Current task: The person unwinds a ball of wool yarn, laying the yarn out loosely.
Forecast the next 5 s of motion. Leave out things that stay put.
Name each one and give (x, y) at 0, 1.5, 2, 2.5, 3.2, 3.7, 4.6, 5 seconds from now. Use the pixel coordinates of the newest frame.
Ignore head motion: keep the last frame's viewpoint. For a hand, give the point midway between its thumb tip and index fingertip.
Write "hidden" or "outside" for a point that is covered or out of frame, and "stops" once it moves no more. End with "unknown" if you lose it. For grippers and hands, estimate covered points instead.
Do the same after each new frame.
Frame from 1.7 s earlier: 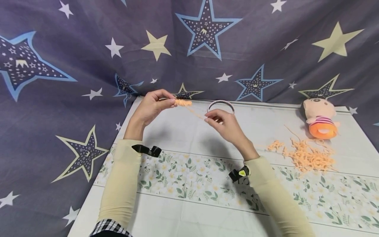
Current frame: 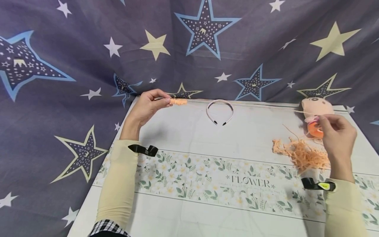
orange wool yarn: (178, 101) (171, 100) (172, 99) (175, 100) (180, 101) (183, 102) (185, 102) (181, 102)
left hand: (166, 100) (158, 97) (159, 97) (163, 97) (168, 99) stops

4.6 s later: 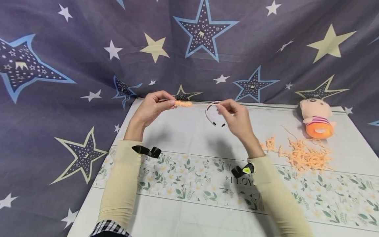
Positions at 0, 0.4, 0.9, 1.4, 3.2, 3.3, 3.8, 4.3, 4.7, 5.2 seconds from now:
orange wool yarn: (184, 103) (180, 103) (178, 103) (174, 103) (168, 100) (168, 100) (173, 101) (181, 104) (187, 108) (188, 109)
left hand: (171, 102) (168, 101) (165, 101) (163, 101) (155, 98) (156, 98) (161, 100) (168, 104) (175, 109) (180, 108)
right hand: (213, 107) (249, 104) (287, 106) (322, 114) unknown

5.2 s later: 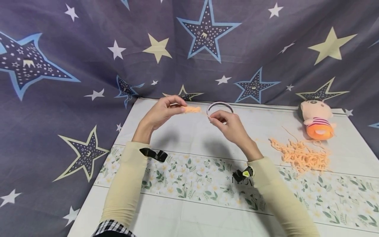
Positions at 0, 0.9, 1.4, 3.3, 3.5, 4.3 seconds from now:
orange wool yarn: (191, 109) (185, 105) (182, 104) (172, 100) (173, 100) (180, 103)
left hand: (182, 108) (175, 104) (171, 103) (162, 100) (162, 99) (170, 101)
right hand: (206, 118) (243, 104) (283, 108) unknown

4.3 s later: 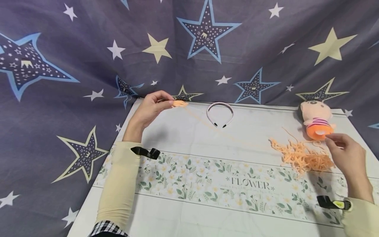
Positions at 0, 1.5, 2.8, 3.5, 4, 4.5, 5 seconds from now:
orange wool yarn: (180, 103) (190, 106) (181, 102) (178, 102) (176, 101) stops
left hand: (170, 102) (181, 103) (172, 100) (169, 100) (167, 100) stops
right hand: (323, 138) (215, 122) (286, 114) (318, 119) (337, 122) (356, 127) (362, 128)

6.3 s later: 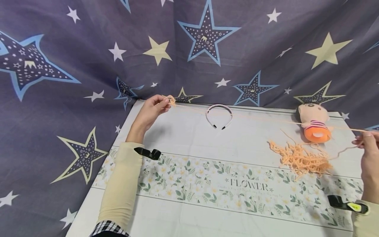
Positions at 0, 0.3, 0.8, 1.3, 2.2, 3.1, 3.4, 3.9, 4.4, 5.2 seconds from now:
orange wool yarn: (171, 101) (166, 98) (166, 98) (165, 101) (157, 98) (171, 97) (178, 99) (191, 105) (194, 107) (195, 107)
left hand: (165, 101) (160, 97) (158, 98) (161, 97) (154, 97) (168, 97) (176, 99) (188, 105) (191, 107) (191, 107)
right hand: (358, 132) (358, 135) (355, 138) (354, 137) (362, 155) (326, 137) (274, 115) (203, 115) (194, 116) (196, 111)

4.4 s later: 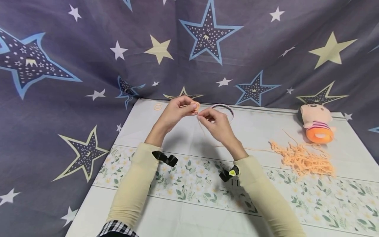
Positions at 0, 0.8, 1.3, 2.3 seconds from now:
right hand: (195, 116) (197, 111) (200, 108) unknown

